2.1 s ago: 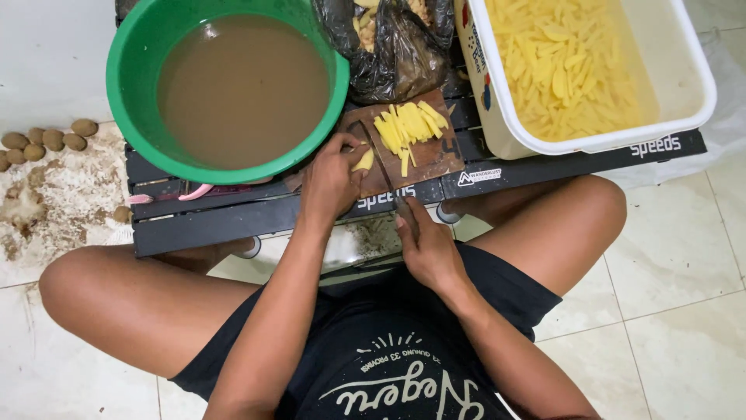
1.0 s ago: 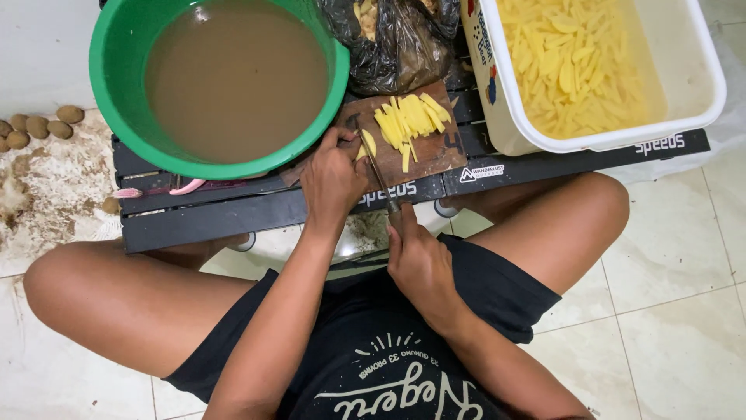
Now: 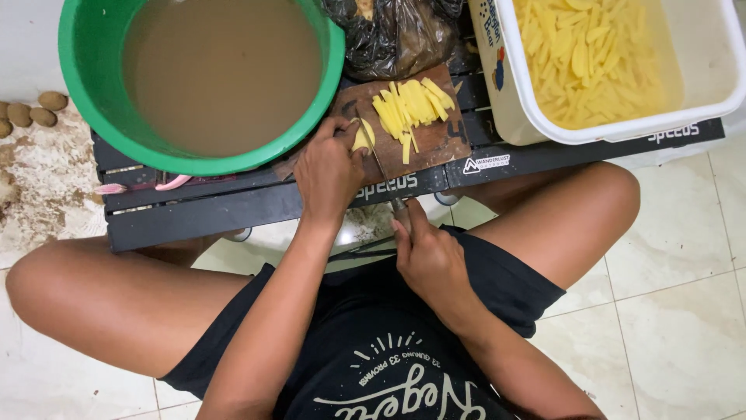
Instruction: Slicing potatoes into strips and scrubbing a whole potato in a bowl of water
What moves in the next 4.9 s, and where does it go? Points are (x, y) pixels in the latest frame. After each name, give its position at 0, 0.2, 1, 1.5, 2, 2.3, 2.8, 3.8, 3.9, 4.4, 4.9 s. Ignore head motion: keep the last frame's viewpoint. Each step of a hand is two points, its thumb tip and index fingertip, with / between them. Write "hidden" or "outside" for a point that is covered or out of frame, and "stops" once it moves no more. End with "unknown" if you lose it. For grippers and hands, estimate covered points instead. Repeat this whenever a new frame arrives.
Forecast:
kitchen knife with wooden handle: (390, 189) (389, 182) (409, 197) (395, 202) (394, 200) (390, 193) (412, 205) (427, 201) (425, 202) (417, 204) (395, 201)
left hand: (363, 156)/(362, 125) (366, 155)/(364, 128) (365, 154)/(364, 129) (367, 155)/(364, 129) (365, 154)/(362, 129) (368, 154)/(363, 129) (365, 153)/(362, 125) (368, 153)/(388, 136) (366, 154)/(389, 139) (360, 155)/(359, 130) (362, 153)/(361, 131)
right hand: (394, 227)/(408, 202) (391, 215)/(405, 192) (414, 239)/(422, 214) (397, 237)/(407, 211) (400, 238)/(410, 211) (391, 223)/(403, 202) (426, 241)/(423, 221) (433, 237)/(440, 208) (430, 238)/(436, 214) (420, 240)/(426, 201) (402, 232)/(405, 193)

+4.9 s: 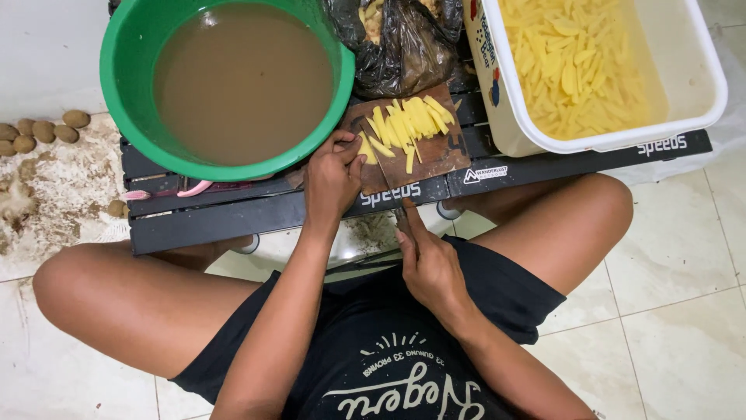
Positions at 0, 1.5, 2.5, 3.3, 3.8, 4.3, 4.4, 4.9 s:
kitchen knife with wooden handle: (396, 204) (406, 225) (395, 204) (388, 206) (390, 203) (418, 231) (421, 234) (392, 206)
right hand: (403, 233)/(406, 197) (414, 262)/(417, 227) (406, 238)/(407, 202) (391, 242)/(399, 209) (397, 240)/(404, 208) (440, 263)/(434, 240) (444, 266)/(436, 241) (403, 245)/(406, 210)

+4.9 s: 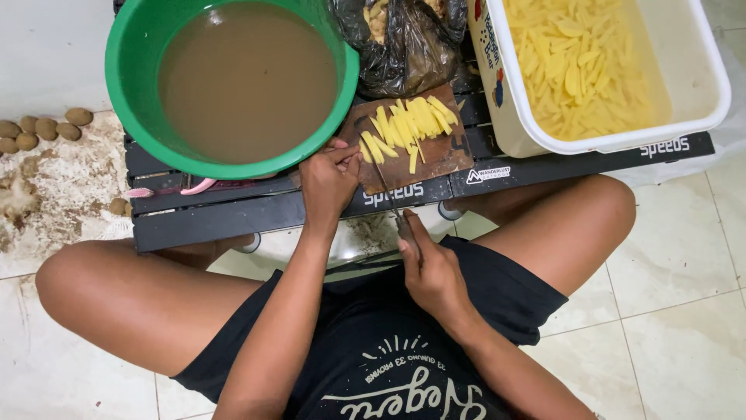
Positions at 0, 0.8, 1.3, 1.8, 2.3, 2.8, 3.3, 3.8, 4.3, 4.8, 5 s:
kitchen knife with wooden handle: (393, 205) (387, 201) (412, 222) (402, 203) (421, 200) (426, 206) (433, 207) (445, 206) (473, 172) (569, 108) (564, 102)
wooden cutting board: (407, 140) (407, 140) (407, 140) (403, 145) (406, 147) (405, 155) (395, 180) (397, 173) (408, 142) (470, 22) (495, 10)
pile of yellow potato strips: (414, 123) (414, 123) (414, 123) (413, 127) (417, 127) (414, 135) (399, 163) (402, 155) (413, 114) outside outside
left hand: (361, 161)/(359, 147) (359, 158)/(357, 147) (361, 154)/(355, 144) (365, 193)/(341, 149) (352, 183)/(348, 155) (363, 208)/(340, 179) (357, 250)/(335, 222) (357, 233)/(331, 210) (370, 210)/(337, 190) (415, 99)/(372, 78) (439, 64)/(403, 49)
right hand: (403, 244)/(406, 209) (394, 237)/(401, 205) (426, 267)/(425, 232) (417, 243)/(420, 217) (436, 240)/(440, 217) (442, 245)/(446, 220) (449, 249)/(454, 222) (456, 243)/(463, 216) (489, 227)/(494, 195) (569, 160)/(589, 124) (560, 147)/(579, 102)

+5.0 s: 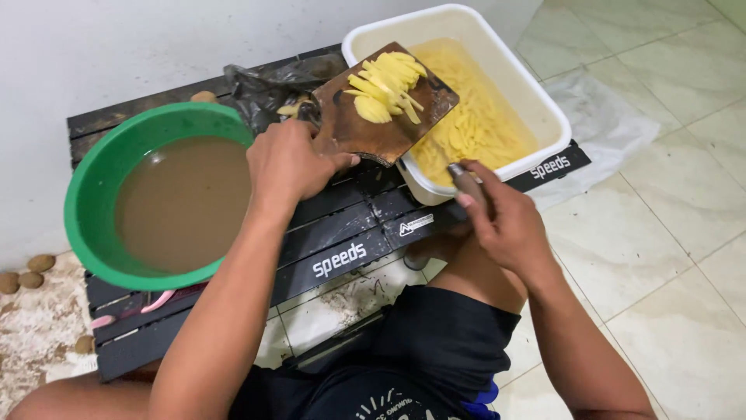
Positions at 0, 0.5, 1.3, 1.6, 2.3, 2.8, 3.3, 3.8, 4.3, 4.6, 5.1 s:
kitchen knife with wooden handle: (452, 167) (417, 146) (450, 123) (474, 113) (460, 227) (384, 225) (377, 224) (371, 224) stops
wooden cutting board: (381, 107) (396, 123) (394, 121) (395, 124) (349, 246) (349, 227) (359, 233) stops
pile of yellow potato strips: (387, 85) (416, 91) (461, 84) (478, 99) (478, 99) (478, 99) hidden hidden hidden hidden hidden
left hand: (346, 158)/(315, 151) (361, 145)/(328, 150) (367, 154)/(328, 139) (360, 161)/(324, 154) (316, 315)/(282, 293) (301, 281)/(296, 253) (451, 176)/(466, 173) (435, 95)/(445, 89) (462, 137)/(465, 133) (500, 141)/(514, 123) (466, 144)/(475, 147)
right hand: (461, 202)/(463, 164) (435, 186)/(436, 154) (460, 154)/(467, 132) (491, 129)/(484, 125) (470, 248)/(467, 211) (410, 249)/(400, 223) (383, 237)/(382, 207) (389, 229)/(376, 215) (382, 234)/(373, 217) (380, 234)/(381, 230) (375, 234)/(371, 222)

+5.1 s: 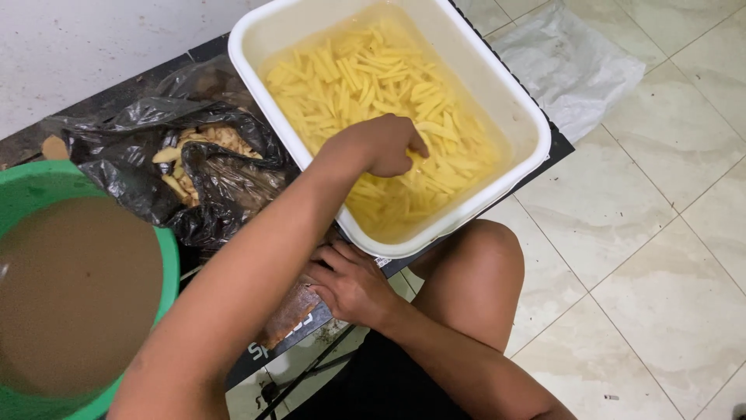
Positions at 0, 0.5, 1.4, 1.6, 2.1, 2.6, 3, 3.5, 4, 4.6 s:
kitchen knife with wooden handle: (301, 267) (300, 264) (300, 267) (299, 268) (300, 268) (293, 267) (289, 256) stops
left hand: (406, 160)/(420, 157) (344, 142)/(352, 135) (349, 145)/(347, 134) (352, 144)/(354, 137) (360, 197)/(352, 187) (286, 223)/(287, 215) outside (93, 161)/(93, 159) (62, 167)/(53, 170) outside
right hand: (309, 287)/(302, 272) (318, 280)/(306, 261) (315, 283)/(304, 263) (317, 282)/(306, 260) (314, 284)/(303, 261) (319, 277)/(318, 259) (327, 263)/(319, 243) (312, 309)/(305, 306) (311, 302)/(305, 292) (310, 303)/(302, 290)

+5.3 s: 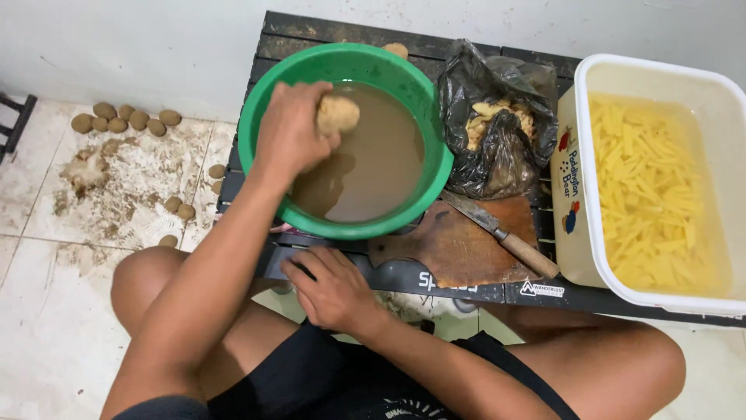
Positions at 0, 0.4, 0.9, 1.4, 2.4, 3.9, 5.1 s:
whole unpeeled potato: (337, 114) (328, 158) (327, 154) (329, 153) (325, 166) (331, 152) (344, 143)
pink vegetable peeler: (280, 228) (280, 228) (280, 228) (280, 228) (280, 228) (286, 237) (389, 125)
left hand: (328, 137)/(326, 86) (328, 169)/(328, 145) (330, 172)/(318, 146) (331, 171)/(317, 147) (328, 169)/(324, 142) (333, 172)/(327, 144) (342, 154)/(337, 131)
right hand: (298, 283)/(283, 260) (289, 254)/(278, 236) (293, 250)/(279, 231) (292, 251)/(279, 231) (294, 249)/(285, 234) (309, 248)/(301, 230) (398, 145)/(392, 132)

